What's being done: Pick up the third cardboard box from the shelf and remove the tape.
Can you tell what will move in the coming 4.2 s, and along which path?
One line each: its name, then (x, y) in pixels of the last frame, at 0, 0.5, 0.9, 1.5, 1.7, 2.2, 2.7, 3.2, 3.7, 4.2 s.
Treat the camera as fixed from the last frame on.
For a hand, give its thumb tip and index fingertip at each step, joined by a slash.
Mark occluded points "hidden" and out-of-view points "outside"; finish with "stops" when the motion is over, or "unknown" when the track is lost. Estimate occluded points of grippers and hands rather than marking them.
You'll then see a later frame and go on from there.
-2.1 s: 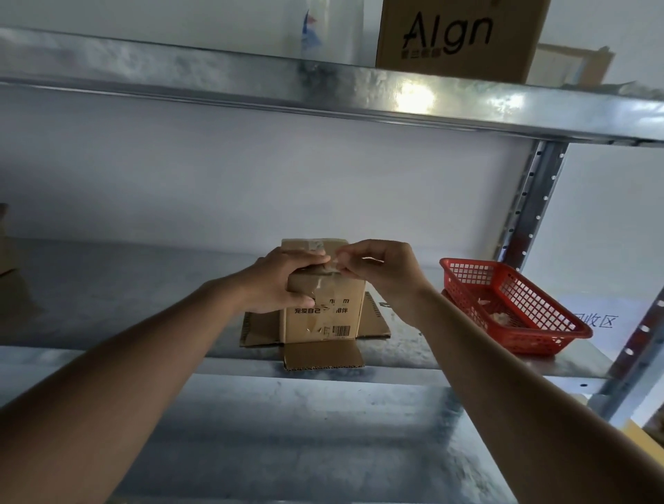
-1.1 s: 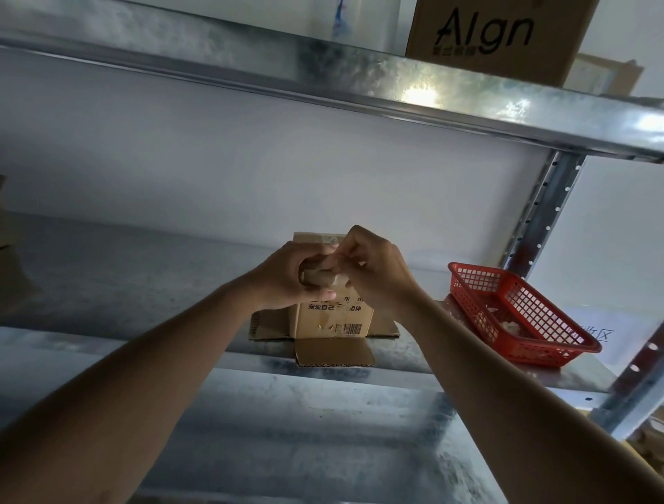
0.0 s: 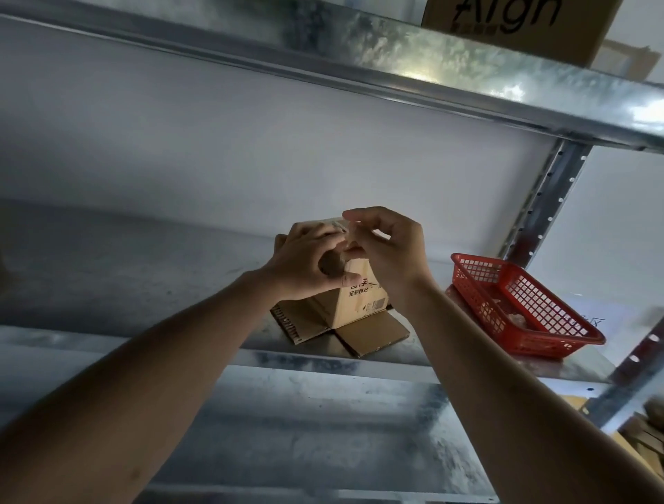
clear tape strip: (347, 231) (341, 246) hidden hidden hidden hidden (357, 243) (363, 249) (368, 254) (395, 253)
left hand: (360, 278)/(343, 237) (345, 278)/(343, 236) (341, 273)/(341, 236) (344, 286)/(345, 237) (343, 288)/(346, 240) (339, 290)/(344, 238) (339, 288)/(346, 234) (340, 287)/(346, 233) (342, 287)/(345, 234) (350, 277)/(359, 235)
right hand: (358, 228)/(349, 219) (349, 235)/(336, 234) (343, 267)/(336, 265) (351, 264)/(343, 265) (340, 266)/(328, 263) (341, 261)/(337, 261) (372, 230)/(369, 228) (337, 267)/(334, 256) (394, 243)/(390, 242) (422, 250)/(419, 243)

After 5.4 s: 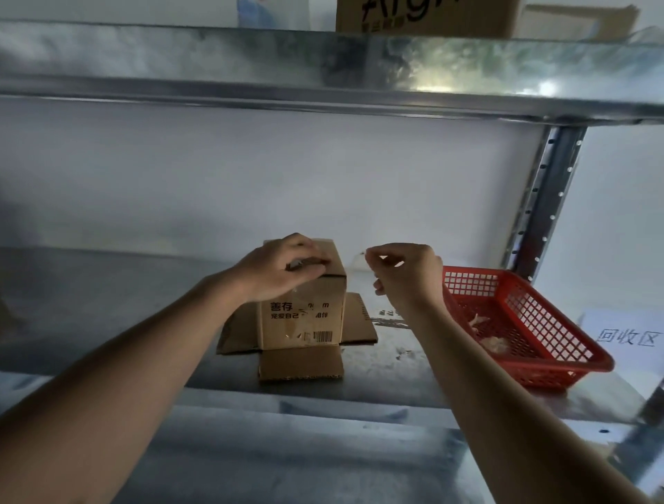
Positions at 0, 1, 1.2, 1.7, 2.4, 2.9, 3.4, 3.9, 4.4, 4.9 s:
small brown cardboard box: (301, 304) (307, 303) (306, 303) (345, 307) (392, 314) (392, 316) (393, 316) (388, 316) (361, 325) (285, 315)
clear tape strip: (361, 257) (343, 268) (366, 272) (398, 257) (481, 331) hidden hidden hidden hidden hidden
left hand: (324, 266)/(331, 259) (329, 270)/(336, 260) (328, 271)/(336, 261) (374, 289)/(374, 263) (426, 292)/(422, 267) (426, 294)/(421, 270) (426, 294)/(421, 270) (402, 270)/(420, 271) (411, 287)/(386, 280) (297, 285)/(317, 265)
right hand: (373, 253)/(368, 251) (349, 265)/(350, 273) (376, 264)/(369, 270) (399, 254)/(405, 261) (482, 322)/(496, 315) (482, 334)/(480, 330) (479, 322)/(483, 316) (481, 301)/(471, 302) (404, 283)/(400, 274) (347, 266)/(344, 246)

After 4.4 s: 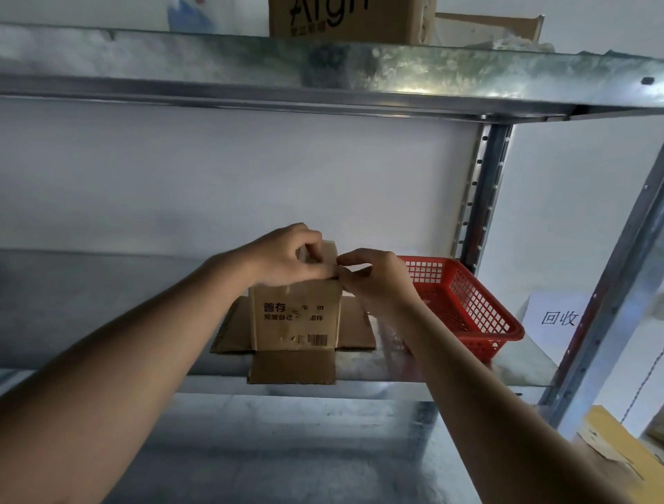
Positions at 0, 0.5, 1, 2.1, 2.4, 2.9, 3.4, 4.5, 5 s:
small brown cardboard box: (296, 307) (229, 302) (211, 294) (205, 293) (203, 292) (200, 292) (214, 293) stops
clear tape scrap: hidden hidden (242, 242) (240, 249) (254, 251) (260, 254) (253, 256) (291, 255) (249, 252)
left hand: (340, 270)/(322, 265) (239, 273)/(261, 254) (215, 244)/(230, 244) (227, 249)/(242, 246) (220, 252)/(241, 247) (222, 253)/(244, 251) (249, 246)/(249, 245) (242, 249)/(257, 246) (249, 248)/(254, 247)
right hand: (340, 268)/(338, 260) (290, 254)/(289, 237) (228, 275)/(227, 256) (260, 258)/(253, 261) (284, 247)/(279, 246) (286, 251)/(282, 249) (255, 263)/(255, 262) (305, 254)/(299, 255) (246, 256)/(245, 248)

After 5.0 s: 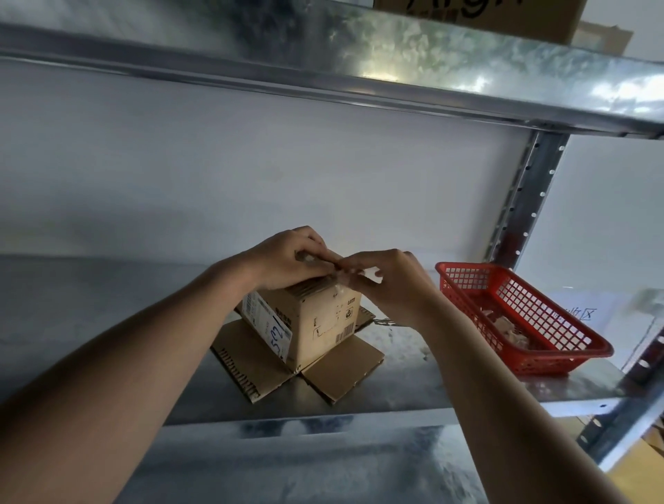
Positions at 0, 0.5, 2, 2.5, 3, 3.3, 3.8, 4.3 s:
small brown cardboard box: (301, 316) (305, 315) (332, 306) (336, 305) (358, 302) (382, 306) (401, 309) (403, 308)
clear tape scrap: (340, 270) (349, 264) (364, 266) (387, 259) (425, 247) (461, 271) (489, 319) hidden
left hand: (335, 264)/(341, 263) (341, 267)/(341, 261) (332, 246)/(333, 242) (350, 246)/(351, 244) (377, 250)/(373, 249) (401, 252)/(399, 248) (423, 254)/(417, 249) (424, 255)/(417, 251)
right hand: (339, 276)/(333, 265) (359, 264)/(357, 264) (382, 266)/(362, 257) (394, 257)/(391, 257) (431, 255)/(433, 244) (465, 261)/(473, 243) (497, 317)/(491, 305) (496, 289)/(484, 280)

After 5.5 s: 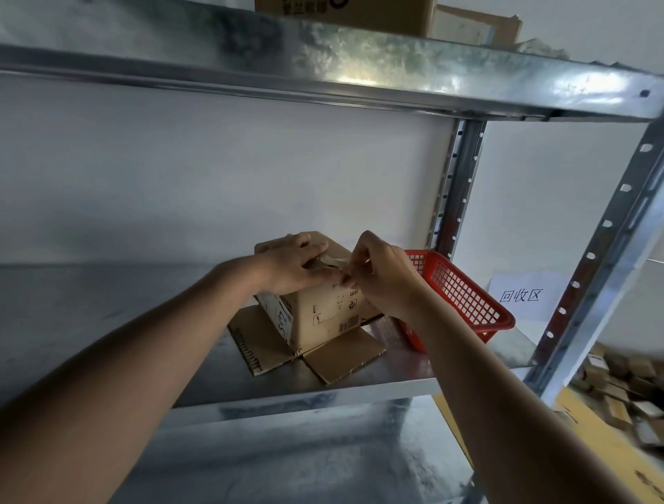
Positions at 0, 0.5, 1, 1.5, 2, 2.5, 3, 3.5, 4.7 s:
small brown cardboard box: (309, 301) (303, 303) (301, 304) (265, 297) (247, 308) (211, 313) (214, 314) (210, 313) (198, 313)
clear tape strip: (336, 263) (318, 260) (306, 242) (289, 238) (274, 242) (260, 242) (249, 251) (255, 253) (241, 252)
left hand: (344, 270)/(327, 241) (319, 274)/(317, 242) (313, 280)/(316, 269) (298, 252)/(274, 245) (277, 257)/(265, 267) (223, 286)/(251, 248) (238, 273)/(250, 256) (237, 287)/(250, 258) (242, 281)/(256, 257)
right hand: (355, 263)/(355, 266) (326, 261)/(322, 264) (308, 251)/(304, 256) (301, 241)/(299, 248) (302, 227)/(292, 235) (278, 227)/(277, 220) (261, 251)/(251, 249) (254, 252)/(256, 240) (250, 258)/(245, 252)

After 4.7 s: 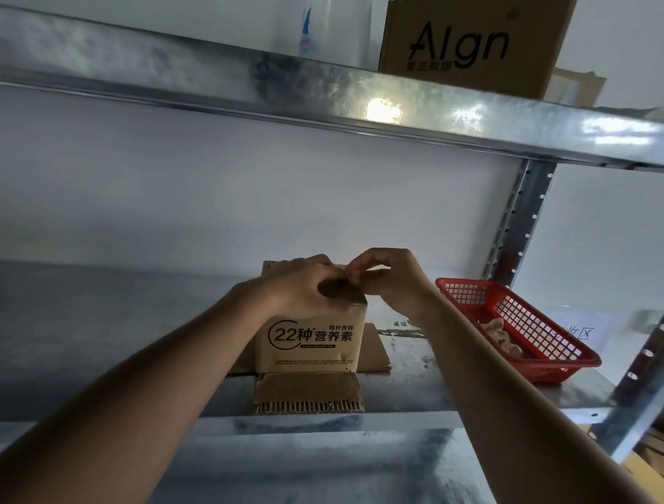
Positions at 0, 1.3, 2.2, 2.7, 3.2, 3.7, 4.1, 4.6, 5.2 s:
small brown cardboard box: (310, 327) (345, 324) (427, 331) (423, 333) (424, 332) (423, 334) (419, 341) (419, 335) (407, 299)
clear tape strip: (347, 273) (403, 295) (489, 309) (478, 298) hidden hidden hidden hidden hidden
left hand: (359, 301)/(357, 278) (397, 327)/(390, 275) (482, 328)/(453, 274) (476, 317)/(445, 273) (476, 317)/(445, 274) (442, 318)/(401, 250) (414, 311)/(411, 289) (415, 328)/(412, 314) (382, 305)/(400, 265)
right hand: (354, 279)/(351, 273) (399, 293)/(412, 283) (493, 308)/(492, 299) (478, 297)/(482, 296) (460, 283)/(449, 280) (455, 254)/(454, 272) (437, 300)/(434, 287) (407, 292)/(417, 255) (408, 259)/(408, 211)

